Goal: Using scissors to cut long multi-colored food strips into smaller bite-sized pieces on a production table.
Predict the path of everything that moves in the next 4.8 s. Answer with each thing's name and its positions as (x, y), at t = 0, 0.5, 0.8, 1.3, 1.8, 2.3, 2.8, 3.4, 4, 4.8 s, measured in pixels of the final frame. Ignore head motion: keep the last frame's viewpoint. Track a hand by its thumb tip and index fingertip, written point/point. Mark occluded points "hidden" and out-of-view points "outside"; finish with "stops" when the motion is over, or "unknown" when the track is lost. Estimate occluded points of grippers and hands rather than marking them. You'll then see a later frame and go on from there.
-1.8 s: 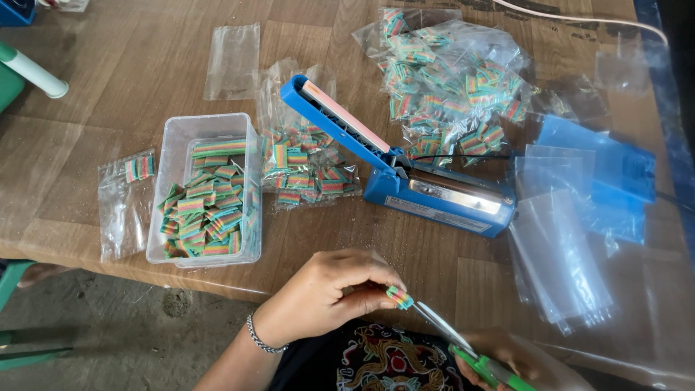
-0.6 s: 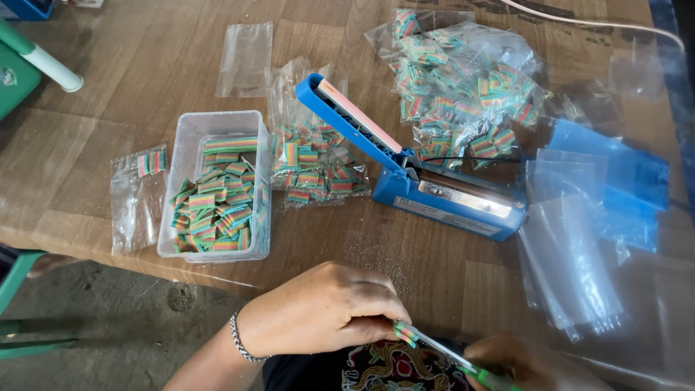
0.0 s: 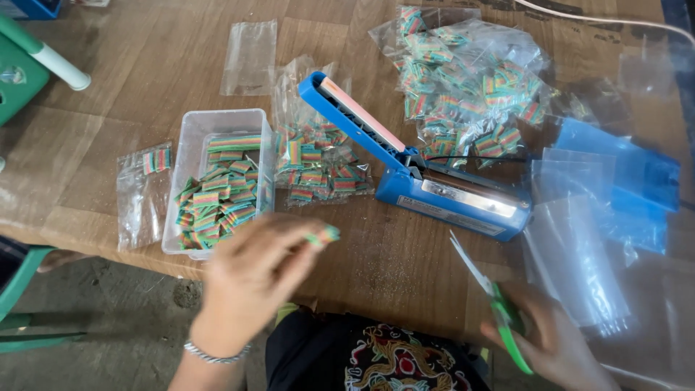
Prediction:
green-handled scissors: (496, 300) (467, 272) (455, 274) (449, 272) (456, 268) stops
rainbow candy strip: hidden hidden hidden hidden (301, 190) (401, 276) (403, 266) (404, 266) (401, 274) (403, 283)
left hand: (315, 243)/(315, 234) (227, 205)/(211, 199) (228, 158)/(226, 152) (210, 149)/(224, 150) (289, 194)/(295, 192) (372, 278)/(392, 262) (391, 293)/(389, 284) (390, 281)/(383, 278) (393, 281)/(399, 263) (398, 295)/(392, 276)
right hand: (485, 325)/(492, 320) (475, 295)/(487, 276) (465, 298)/(476, 274) (465, 308)/(469, 282) (445, 302)/(436, 279) (409, 277)/(407, 274) (407, 283)/(402, 268) (408, 286)/(399, 276) (400, 293)/(400, 282) (408, 296)/(408, 275)

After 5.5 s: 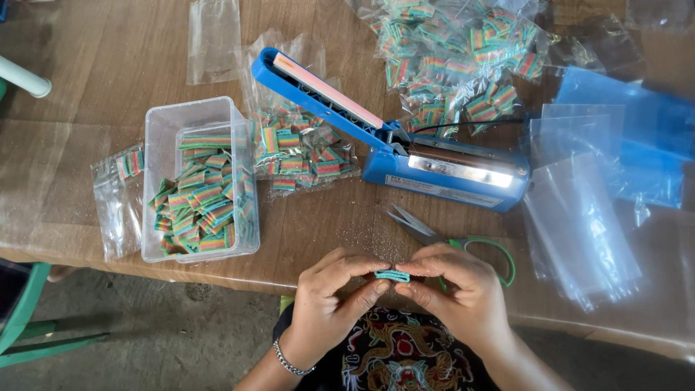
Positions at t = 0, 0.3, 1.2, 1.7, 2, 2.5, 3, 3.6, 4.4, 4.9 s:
green-handled scissors: (447, 243) (447, 243) (447, 243) (447, 243) (447, 243) (451, 253) (459, 256) (463, 312) (441, 309) (453, 297)
rainbow candy strip: (392, 276) (395, 277) (396, 283) (394, 285) (391, 282) (371, 273) (364, 260) (371, 228) (384, 249) (387, 252)
left hand: (386, 283)/(388, 266) (383, 286)/(388, 260) (390, 288)/(390, 278) (392, 290)/(391, 277) (389, 286)/(388, 275) (371, 279)/(372, 266) (360, 266)/(362, 255) (364, 233)/(367, 227) (380, 254)/(381, 244) (385, 262)/(384, 250)
right hand: (397, 289)/(398, 268) (399, 292)/(402, 271) (402, 293)/(403, 279) (401, 294)/(402, 277) (399, 297)/(400, 270) (467, 287)/(471, 243) (493, 288)/(479, 261) (525, 347)/(458, 345) (494, 352)/(442, 339) (473, 352)/(443, 319)

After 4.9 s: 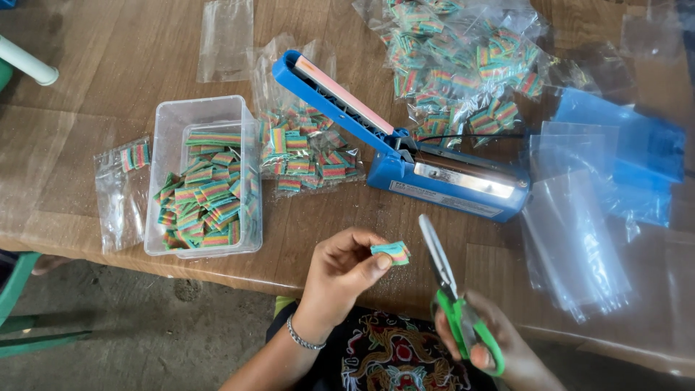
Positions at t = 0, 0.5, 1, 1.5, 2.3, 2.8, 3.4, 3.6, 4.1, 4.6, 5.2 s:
green-handled scissors: (453, 301) (453, 262) (460, 259) (486, 322) (475, 327) (461, 327) (488, 280) (482, 270) (442, 262) (446, 244) (446, 244)
rainbow candy strip: (391, 254) (416, 286) (402, 265) (386, 252) (396, 273) (396, 282) (144, 170) (179, 177) hidden hidden hidden
left hand: (389, 264)/(388, 252) (410, 288)/(413, 282) (405, 279)/(400, 264) (383, 260)/(391, 249) (392, 281)/(398, 275) (387, 286)/(393, 283) (144, 178)/(145, 164) (189, 199)/(174, 198) (202, 139)/(210, 143) (195, 144)/(210, 146) (172, 103)/(179, 104)
right hand: (471, 356)/(441, 324) (428, 301)/(431, 293) (433, 297)/(428, 280) (525, 361)/(472, 348) (514, 361)/(457, 346) (477, 355)/(474, 361) (484, 319)/(481, 278) (474, 304)/(479, 276) (464, 290)/(471, 260) (467, 293)/(469, 254) (478, 277)/(480, 243)

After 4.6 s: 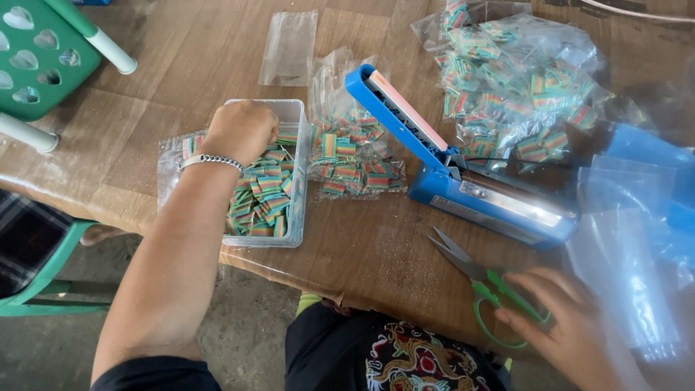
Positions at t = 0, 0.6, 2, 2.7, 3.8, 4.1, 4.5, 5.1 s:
rainbow candy strip: hidden (269, 91) (430, 244) (435, 252) (437, 278) (436, 281) (435, 283) (427, 275)
left hand: (252, 141)/(264, 144) (244, 102)/(250, 103) (421, 260)/(410, 253) (425, 261)/(432, 244) (434, 286)/(420, 276) (435, 289)/(431, 275) (435, 290)/(432, 274) (426, 284)/(423, 270)
right hand: (503, 319)/(508, 279) (519, 303)/(523, 270) (431, 265)/(424, 256) (430, 274)/(433, 262) (443, 287)/(444, 275) (439, 292)/(445, 276) (441, 291)/(444, 277) (443, 306)/(451, 260)

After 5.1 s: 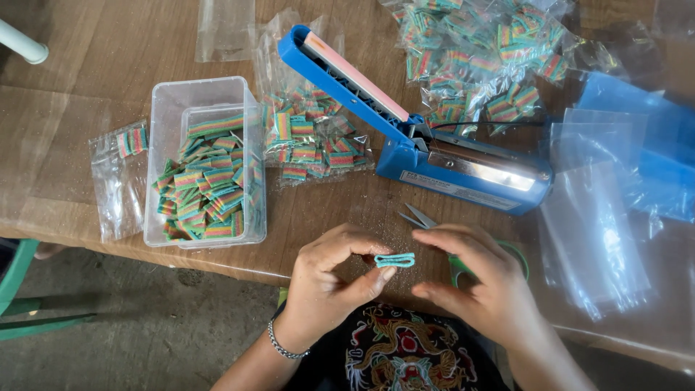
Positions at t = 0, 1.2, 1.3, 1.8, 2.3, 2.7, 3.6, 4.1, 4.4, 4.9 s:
rainbow candy strip: (394, 261) (425, 264) (428, 264) (429, 270) (428, 277) (429, 284) (431, 282) (434, 285) (435, 287) (395, 253)
left hand: (394, 270)/(389, 255) (413, 275)/(403, 264) (414, 274)/(405, 264) (412, 272)/(405, 268) (417, 277)/(417, 262) (419, 285)/(414, 269) (419, 285)/(417, 272) (426, 297)/(425, 271) (426, 294)/(426, 277) (384, 260)/(386, 247)
right hand: (415, 288)/(420, 239) (437, 274)/(434, 256) (437, 275)/(437, 255) (432, 288)/(438, 264) (446, 288)/(438, 274) (446, 290)/(447, 281) (441, 295)/(439, 277) (444, 293)/(440, 280) (443, 296)/(439, 280) (466, 293)/(475, 251)

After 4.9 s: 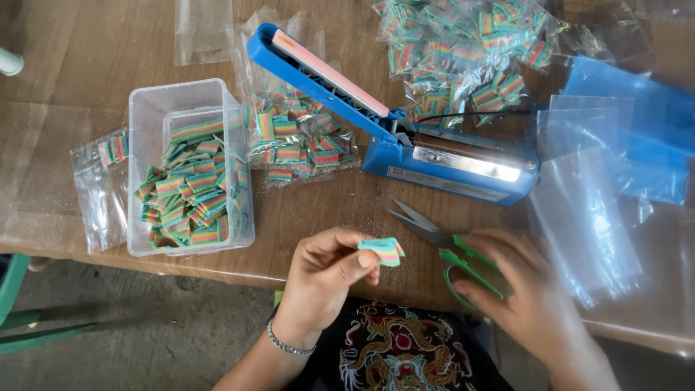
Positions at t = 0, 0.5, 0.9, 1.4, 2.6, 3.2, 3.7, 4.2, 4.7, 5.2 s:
green-handled scissors: (451, 245) (481, 261) (474, 305) (455, 315) (458, 301) (467, 300) (454, 265) (465, 253) (510, 325) (504, 334)
rainbow candy strip: (381, 251) (353, 213) (365, 212) (383, 225) (388, 239) (391, 245) (424, 274) (410, 258) (395, 254) (407, 272)
left hand: (370, 259)/(372, 245) (344, 223)/(351, 225) (358, 223)/(357, 227) (371, 236)/(376, 233) (376, 252)/(382, 243) (378, 253)/(382, 242) (413, 278)/(418, 270) (411, 272)/(409, 253) (394, 264)/(401, 246) (403, 283)/(407, 271)
right hand: (457, 287)/(464, 244) (509, 277)/(474, 265) (514, 333)/(458, 332) (492, 349)/(438, 344) (505, 320)/(459, 344) (493, 331)/(464, 341) (430, 289)/(427, 267) (432, 285)/(432, 261) (541, 363)/(480, 331) (542, 370)/(498, 363)

